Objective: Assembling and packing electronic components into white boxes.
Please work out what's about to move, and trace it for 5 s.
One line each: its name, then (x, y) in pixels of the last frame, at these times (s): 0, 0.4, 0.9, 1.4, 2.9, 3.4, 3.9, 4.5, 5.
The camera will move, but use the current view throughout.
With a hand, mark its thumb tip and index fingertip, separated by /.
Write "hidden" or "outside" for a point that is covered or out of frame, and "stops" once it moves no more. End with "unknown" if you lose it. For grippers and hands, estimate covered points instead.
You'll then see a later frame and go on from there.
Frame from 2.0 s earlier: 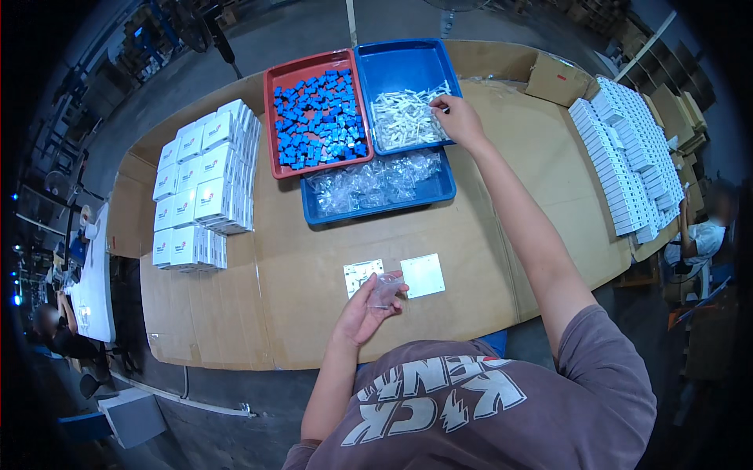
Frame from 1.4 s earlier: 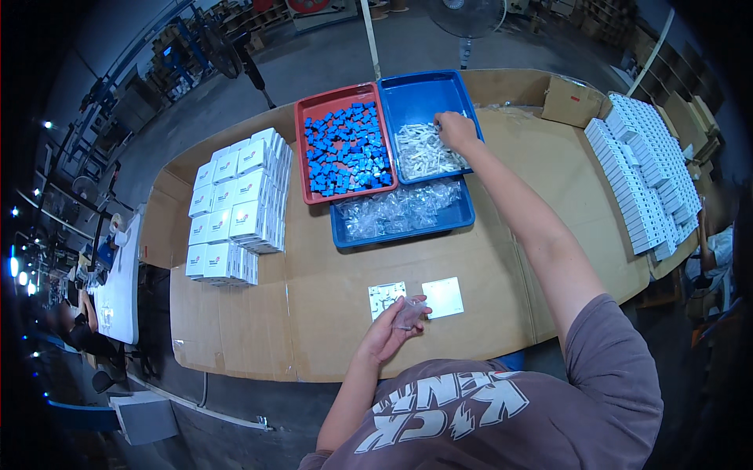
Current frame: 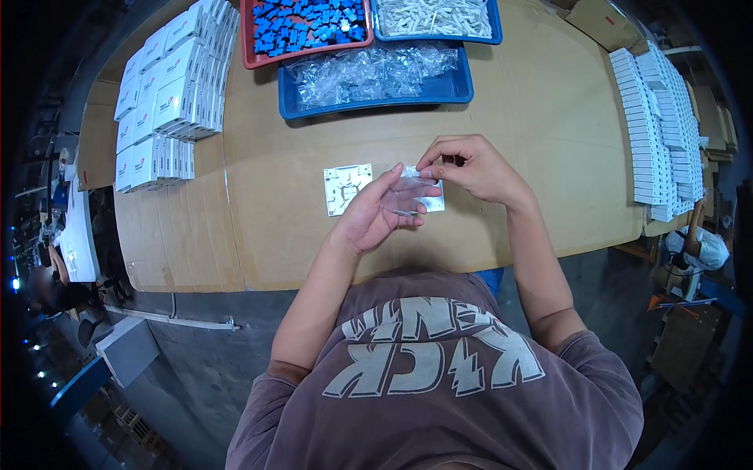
small clear zip bag: (406, 194) (403, 197) (402, 198) (406, 202) (393, 202) (396, 203) (399, 190) (402, 191) (393, 204)
white plastic wall anchor: (413, 172) (407, 189) (400, 209) (401, 213) (389, 217) (391, 219) (393, 206) (398, 208) (389, 218)
thin clear splice sleeve: hidden hidden hidden hidden hidden hidden outside (409, 170) (403, 192)
left hand: (391, 164)/(425, 176) (394, 171)/(420, 182) (395, 166)/(421, 176) (398, 177)/(423, 186) (382, 175)/(415, 186) (387, 180)/(416, 189) (380, 167)/(412, 172) (388, 163)/(421, 174) (387, 179)/(411, 191)
right hand: (429, 173)/(424, 167) (417, 190)/(409, 188) (401, 183)/(409, 196) (396, 187)/(410, 202) outside outside outside (426, 167)/(418, 162) (409, 198)/(405, 196)

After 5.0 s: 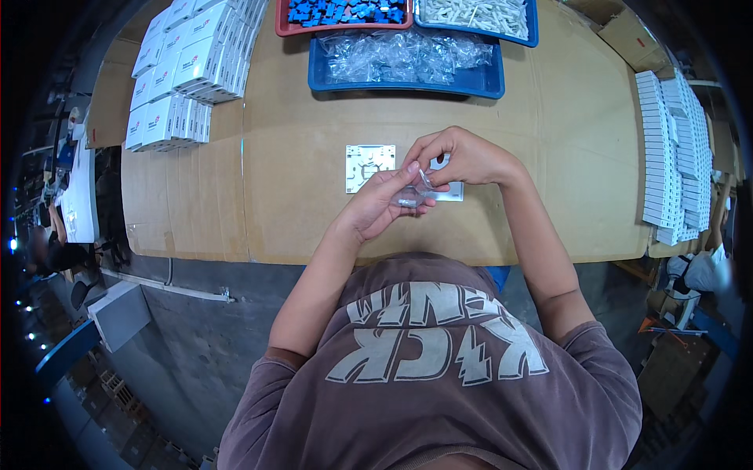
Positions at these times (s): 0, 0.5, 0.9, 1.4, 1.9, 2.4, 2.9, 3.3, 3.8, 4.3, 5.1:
small clear zip bag: (413, 189) (407, 181) (406, 175) (409, 179) (401, 188) (412, 180) (412, 163) (348, 157) (368, 151) (383, 162) (389, 167)
white plastic wall anchor: (407, 203) (401, 197) (402, 190) (404, 195) (394, 204) (406, 196) (407, 180) (353, 173) (371, 169) (381, 177) (386, 179)
white plastic wall anchor: hidden hidden hidden hidden hidden outside (452, 131) (424, 159) (415, 146) (402, 130) (387, 154)
left hand: (410, 163)/(432, 179) (402, 154)/(426, 162) (401, 155)/(422, 161) (395, 152)/(432, 168) (387, 165)/(421, 176) (390, 158)/(429, 168) (391, 135)/(429, 145) (324, 139)/(364, 134) (343, 132)/(385, 131) (362, 141)/(399, 140) (377, 146)/(406, 155)
right hand: (430, 185)/(426, 183) (422, 156)/(411, 171) (407, 159)/(413, 175) (469, 25)/(462, 25) outside outside (459, 129)/(454, 124) (430, 162)/(430, 152) (434, 171)/(433, 165) (407, 133)/(405, 127) (396, 151)/(394, 146)

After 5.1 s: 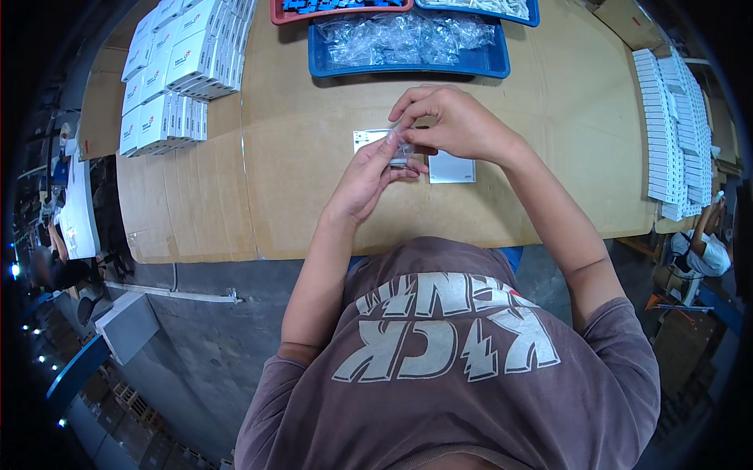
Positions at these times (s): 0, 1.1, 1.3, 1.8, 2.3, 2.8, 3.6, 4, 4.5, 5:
small clear zip bag: (400, 150) (418, 162) (423, 163) (423, 159) (420, 161) (413, 164) (420, 166) (422, 158) (412, 138) (420, 149)
white plastic wall anchor: (398, 163) (414, 178) (416, 177) (419, 176) (417, 176) (401, 177) (409, 180) (413, 172) (408, 155) (414, 163)
white plastic wall anchor: (398, 137) (417, 174) (418, 173) (422, 172) (419, 172) (405, 174) (411, 176) (415, 169) (409, 151) (415, 159)
thin clear splice sleeve: hidden hidden hidden hidden hidden hidden outside outside (450, 102) (426, 137)
left hand: (387, 130)/(416, 139) (407, 135)/(439, 146) (407, 131)/(439, 142) (408, 128)/(442, 136) (415, 128)/(443, 131) (404, 140)/(435, 149) (417, 145)/(442, 153) (416, 134)/(438, 141) (394, 113)/(430, 119) (410, 125)/(437, 130)
right hand: (408, 134)/(404, 129) (432, 154)/(431, 167) (420, 156)/(423, 168) (425, 146)/(423, 155) (420, 151)/(427, 163) (484, 29)/(483, 30) outside outside (465, 98)/(465, 87) (437, 134)/(431, 132)

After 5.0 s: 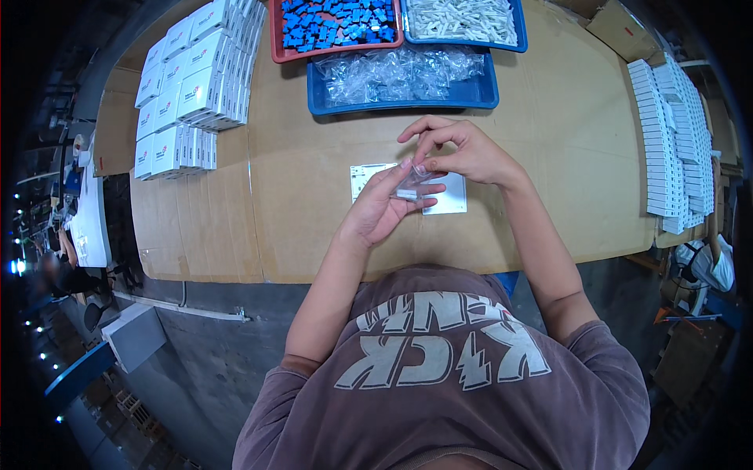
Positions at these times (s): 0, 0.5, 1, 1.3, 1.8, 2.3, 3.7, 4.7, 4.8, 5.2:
small clear zip bag: (411, 182) (408, 178) (407, 160) (406, 162) (399, 165) (396, 161) (365, 177) (387, 201) stops
left hand: (402, 160)/(428, 163) (394, 155)/(423, 160) (403, 163)/(420, 163) (391, 158)/(393, 151) (384, 159)/(384, 157) (376, 153)/(377, 148) (354, 162)/(358, 165) (369, 209)/(373, 192) (369, 209)/(371, 195) (366, 204)/(366, 200)
right hand: (426, 168)/(420, 166) (417, 186)/(416, 183) (420, 149)/(420, 125) (416, 152)/(416, 127) (417, 148)/(411, 144) (407, 146)/(404, 141) (379, 160)/(374, 158) (411, 191)/(402, 201) (408, 190)/(400, 197) (397, 203)/(393, 192)

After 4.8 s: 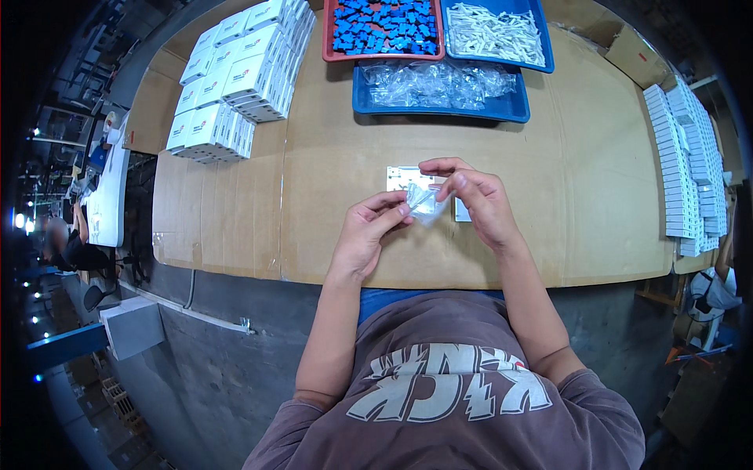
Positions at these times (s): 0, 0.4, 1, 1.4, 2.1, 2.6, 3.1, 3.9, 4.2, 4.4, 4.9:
small clear zip bag: (425, 201) (420, 204) (422, 220) (437, 243) (438, 265) (414, 203) (409, 197) (408, 190) (409, 190) (411, 195) (409, 196)
left hand: (403, 208)/(406, 196) (401, 202)/(400, 200) (408, 222)/(402, 199) (420, 242)/(421, 232) (429, 269)/(430, 251) (398, 209)/(400, 197) (391, 192)/(388, 186) (389, 186)/(395, 178) (391, 189)/(394, 182) (388, 194)/(391, 186) (397, 208)/(412, 193)
right hand: (447, 184)/(439, 192) (433, 203)/(429, 192) (439, 216)/(434, 202) (450, 239)/(445, 222) (453, 256)/(447, 237) (433, 193)/(427, 180) (425, 188)/(422, 184) (422, 190)/(424, 184) (426, 187)/(427, 182) (426, 194)/(426, 190) (425, 199)/(426, 195)

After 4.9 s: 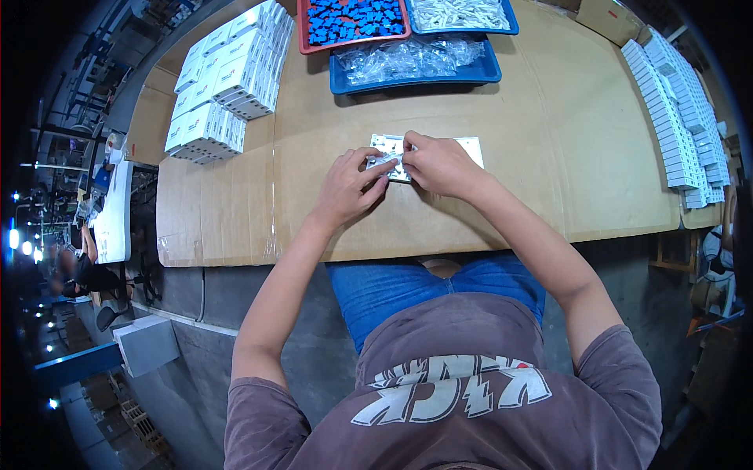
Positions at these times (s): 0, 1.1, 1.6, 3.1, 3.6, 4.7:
white square socket box base: (391, 159) (389, 158) (390, 157) (391, 151) (388, 154) (404, 181)
small blue fiber adapter: hidden hidden hidden outside (496, 76) (405, 157)
left hand: (383, 179)/(396, 162) (380, 174)/(376, 164) (395, 187)/(367, 129) (395, 184)/(372, 138) (392, 186)/(355, 138) (413, 206)/(382, 177)
right hand: (411, 168)/(412, 165) (410, 167)/(406, 164) (403, 129)/(395, 125) outside (507, 78)/(501, 68) (408, 168)/(401, 149)

